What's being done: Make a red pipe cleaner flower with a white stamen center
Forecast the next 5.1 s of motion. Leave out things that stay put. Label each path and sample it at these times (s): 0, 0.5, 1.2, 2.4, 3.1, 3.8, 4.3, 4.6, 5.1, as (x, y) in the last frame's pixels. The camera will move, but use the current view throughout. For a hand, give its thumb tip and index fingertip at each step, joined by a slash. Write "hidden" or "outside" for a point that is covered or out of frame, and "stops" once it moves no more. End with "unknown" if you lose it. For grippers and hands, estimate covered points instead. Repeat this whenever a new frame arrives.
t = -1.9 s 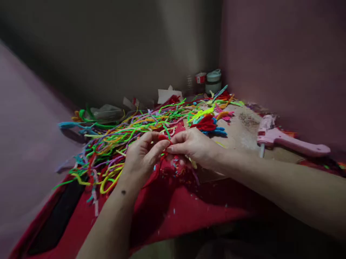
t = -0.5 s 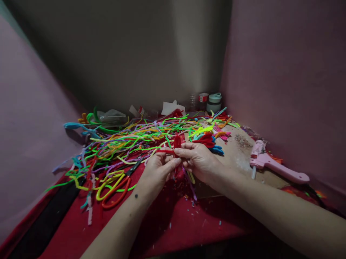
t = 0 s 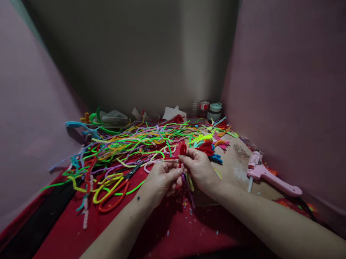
red pipe cleaner petal: (182, 151) (179, 148) (169, 166) (175, 171) (175, 171) (176, 161) (180, 156) (185, 153) (186, 154)
left hand: (187, 168)/(184, 171) (168, 156)/(167, 156) (173, 164)/(173, 169) (175, 161)/(174, 165) (178, 166)/(176, 171) (178, 163)/(176, 168) (175, 166)/(173, 175) (173, 159)/(171, 165) (187, 170)/(187, 172)
right hand: (178, 156)/(179, 158) (177, 156)/(180, 160) (170, 173)/(174, 178) (173, 178)/(178, 181) (174, 178)/(179, 180) (175, 171)/(180, 172) (177, 163)/(183, 166) (182, 156)/(184, 157) (181, 158)/(185, 160)

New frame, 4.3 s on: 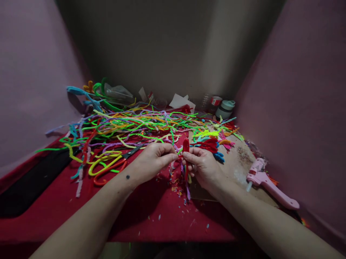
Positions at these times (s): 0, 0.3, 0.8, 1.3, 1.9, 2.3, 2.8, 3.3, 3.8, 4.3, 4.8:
red pipe cleaner petal: (185, 147) (191, 145) (193, 146) (188, 150) (184, 151) (184, 152) (185, 152) (188, 151) (186, 152) (189, 152) (192, 150)
left hand: (179, 156)/(175, 164) (178, 149)/(175, 154) (191, 163)/(190, 164) (186, 157)/(182, 160) (185, 154)/(178, 167) (182, 154)/(177, 165) (184, 154)/(181, 164) (185, 154)/(181, 155) (183, 155)/(178, 159) (185, 155)/(183, 156) (182, 161)/(188, 159)
right hand: (182, 154)/(186, 157) (188, 147)/(189, 149) (187, 149)/(190, 152) (186, 154)/(190, 157) (185, 150)/(185, 157) (185, 151)/(188, 162) (186, 149)/(185, 154) (184, 153)/(184, 154) (192, 143)/(181, 152) (182, 154)/(179, 159) (185, 153)/(188, 158)

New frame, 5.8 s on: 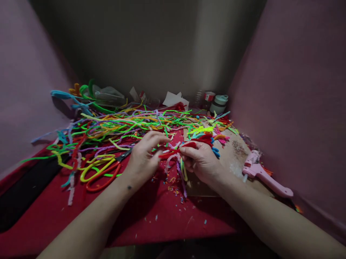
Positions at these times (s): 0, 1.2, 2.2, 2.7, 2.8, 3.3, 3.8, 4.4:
red pipe cleaner petal: (183, 147) (187, 147) (161, 173) (162, 171) (163, 172) (164, 170) stops
left hand: (167, 146)/(171, 143) (167, 157)/(171, 158) (200, 140)/(198, 142) (199, 136)/(191, 138) (199, 136)/(191, 139) (199, 137)/(193, 139) (200, 145)/(196, 145) (198, 133)/(196, 133)
right hand: (180, 150)/(186, 156) (179, 148)/(179, 151) (165, 169)/(167, 173) (165, 170)/(168, 173) (165, 170)/(167, 172) (165, 170)/(169, 174) stops

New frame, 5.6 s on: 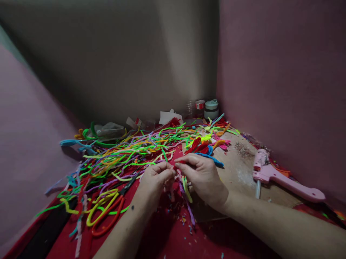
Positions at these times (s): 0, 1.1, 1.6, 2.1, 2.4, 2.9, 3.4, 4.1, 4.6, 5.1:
red pipe cleaner petal: (174, 165) (178, 164) (181, 164) (174, 164) (175, 160) (174, 165) (173, 165) (172, 165) (175, 167) (181, 161)
left hand: (176, 171)/(173, 179) (176, 171)/(173, 179) (177, 172)/(171, 184) (172, 170)/(170, 180) (166, 171)/(169, 170) (165, 171)/(168, 167) (165, 170)/(168, 163) (161, 166)/(167, 161) (173, 170)/(172, 178) (155, 159)/(154, 163)
right hand: (177, 163)/(173, 165) (177, 158)/(178, 164) (175, 166)/(176, 171) (177, 163)/(173, 164) (181, 152)/(178, 162) (177, 159)/(180, 169) (176, 159)/(181, 170) (176, 165)/(179, 167) (175, 165)/(179, 169) (185, 157)/(186, 161)

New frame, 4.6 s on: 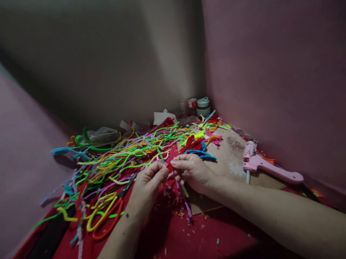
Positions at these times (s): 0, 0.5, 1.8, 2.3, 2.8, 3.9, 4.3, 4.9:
red pipe cleaner petal: (171, 165) (177, 160) (157, 219) (188, 131) (205, 120) (203, 123) (194, 136) hidden
bunch of red pipe cleaner petals: (191, 144) (191, 144) (191, 144) (191, 144) (194, 144) (194, 142) (190, 143) (184, 149)
left hand: (169, 169)/(169, 177) (150, 160)/(151, 164) (162, 168)/(163, 168) (166, 166)/(167, 164) (188, 150)/(189, 151) (184, 148)/(184, 152) (180, 146)/(179, 148) (136, 160)/(137, 163)
right hand: (170, 164)/(174, 168) (179, 156)/(181, 159) (162, 230)/(169, 232) (194, 128)/(195, 132) (213, 118)/(213, 122) (210, 121)/(209, 125) (199, 133)/(200, 137) (195, 138)/(191, 137)

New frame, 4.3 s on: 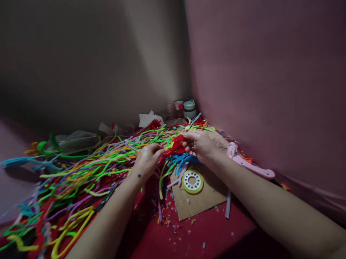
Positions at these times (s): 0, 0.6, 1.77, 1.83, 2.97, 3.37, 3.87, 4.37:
bunch of red pipe cleaner petals: (175, 147) (169, 154) (161, 157) (161, 157) (161, 156) (161, 156) (161, 156) (164, 155)
white stamen bundle with orange tie: hidden hidden hidden hidden hidden (112, 180) (118, 180) (146, 178)
left hand: (166, 149)/(166, 152) (117, 168)/(118, 171) (126, 177)/(126, 176) (131, 179)/(130, 175) (112, 177)/(113, 176) (106, 174)/(108, 179) (111, 180)/(104, 193) (141, 183)/(143, 193)
right hand: (184, 136)/(185, 140) (180, 141)/(177, 140) (172, 157)/(168, 156) (172, 157)/(168, 156) (170, 161)/(165, 160) (170, 161)/(164, 162) (167, 159)/(164, 160) (149, 179)/(145, 178)

